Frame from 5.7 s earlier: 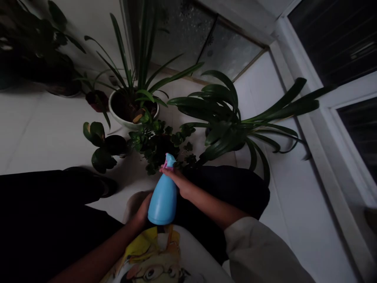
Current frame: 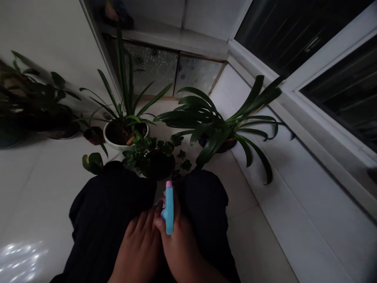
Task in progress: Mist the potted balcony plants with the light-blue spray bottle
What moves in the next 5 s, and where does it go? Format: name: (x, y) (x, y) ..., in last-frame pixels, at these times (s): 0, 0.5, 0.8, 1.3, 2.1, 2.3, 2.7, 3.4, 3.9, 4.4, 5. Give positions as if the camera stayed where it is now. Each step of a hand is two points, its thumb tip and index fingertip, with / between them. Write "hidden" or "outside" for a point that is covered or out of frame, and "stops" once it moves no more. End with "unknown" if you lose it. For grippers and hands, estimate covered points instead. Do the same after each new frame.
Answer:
light-blue spray bottle with pink nozzle: (168, 216) (170, 220) (178, 233) (167, 215) (167, 226) (166, 222) (167, 212) stops
left hand: (154, 229)/(164, 214) (169, 229)/(168, 200) (175, 239)/(176, 208) (162, 229)/(168, 221) (161, 212)/(167, 200) (160, 205)/(161, 193) (162, 201)/(163, 193) (163, 197)/(163, 195) (164, 197)/(162, 202) stops
right hand: (158, 217)/(163, 190) (160, 217)/(166, 190) (178, 207)/(177, 188) (158, 215)/(166, 187) (165, 219)/(169, 202) (166, 213)/(168, 202) (166, 202)/(168, 192) (163, 201)/(167, 192) (163, 201)/(168, 191) (166, 202)/(168, 193) (166, 201)/(168, 192)

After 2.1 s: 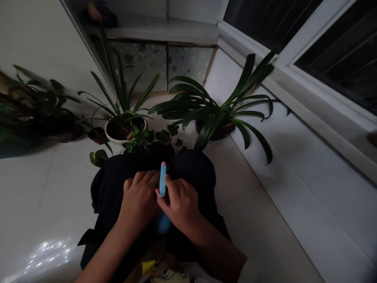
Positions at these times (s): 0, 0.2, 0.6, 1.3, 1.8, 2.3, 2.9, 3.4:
light-blue spray bottle with pink nozzle: (163, 197) (162, 193) (163, 187) (160, 185) (161, 185) (161, 187) (161, 186) (158, 185)
left hand: (158, 186)/(163, 178) (156, 181)/(158, 172) (159, 178)/(160, 174) (160, 176)/(161, 176) (161, 176)/(160, 181) (162, 175)/(161, 183) (162, 175)/(162, 182) (158, 173)/(159, 179)
right hand: (159, 188)/(163, 176) (160, 184)/(162, 176) (160, 177)/(163, 169) (159, 177)/(161, 170) (159, 178)/(163, 169) (162, 178)/(163, 171) (162, 177)/(162, 170) (159, 176)/(160, 170)

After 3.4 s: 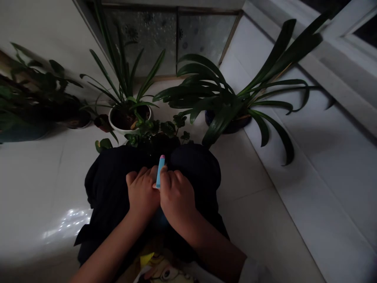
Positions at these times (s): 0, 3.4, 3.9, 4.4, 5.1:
light-blue spray bottle with pink nozzle: (159, 187) (155, 200) (153, 199) (156, 203) (168, 236)
right hand: (160, 177)/(162, 170) (144, 186)/(153, 179) (139, 189)/(153, 179) (147, 190)/(142, 174) (158, 209)/(161, 199)

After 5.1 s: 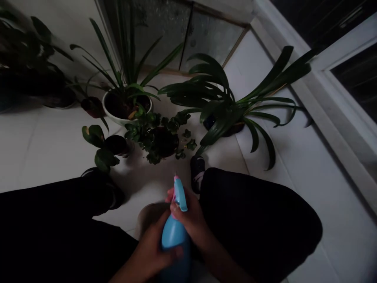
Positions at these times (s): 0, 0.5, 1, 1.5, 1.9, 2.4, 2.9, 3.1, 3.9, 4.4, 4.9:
light-blue spray bottle with pink nozzle: (176, 232) (178, 216) (175, 220) (177, 222) stops
left hand: (178, 248)/(181, 208) (178, 235)/(179, 204) (176, 238)/(178, 205) (175, 246)/(180, 208) (174, 244)/(177, 210) (173, 241)/(177, 212) (175, 245)/(179, 211) (175, 244)/(180, 212) (175, 246)/(179, 216) (176, 245)/(181, 209) (175, 241)/(180, 210)
right hand: (169, 205)/(170, 196) (171, 194)/(172, 180) (170, 195)/(171, 192) (171, 200)/(175, 198) (171, 203)/(174, 195) (171, 202)/(174, 192) (172, 205)/(175, 199) (172, 206)/(175, 200) (174, 203)/(176, 204) (173, 205)/(174, 200) (172, 202)/(175, 190)

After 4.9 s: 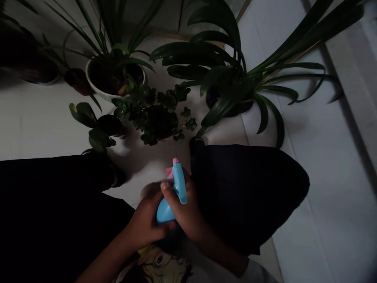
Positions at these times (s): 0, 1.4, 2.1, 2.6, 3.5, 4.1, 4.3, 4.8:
left hand: (170, 220)/(176, 190) (172, 221)/(171, 194) (169, 219)/(167, 209) (168, 222)/(167, 213) (166, 216)/(169, 209) (169, 214)/(171, 202) stops
right hand: (164, 184)/(168, 171) (158, 194)/(159, 190) (157, 201)/(154, 188) (160, 202)/(156, 192) (154, 194)/(155, 180) (160, 190)/(162, 179) (163, 194)/(164, 188) (161, 193)/(163, 184)

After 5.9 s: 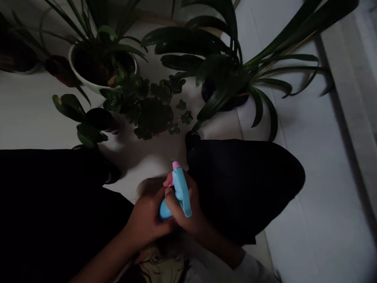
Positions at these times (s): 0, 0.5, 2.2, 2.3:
light-blue spray bottle with pink nozzle: (171, 202) (184, 208) (162, 204) (163, 204)
left hand: (170, 214)/(176, 194) (181, 219)/(185, 196) unknown
right hand: (166, 192)/(169, 186) (185, 195)/(185, 189) (146, 205)/(157, 180) (149, 201)/(158, 181)

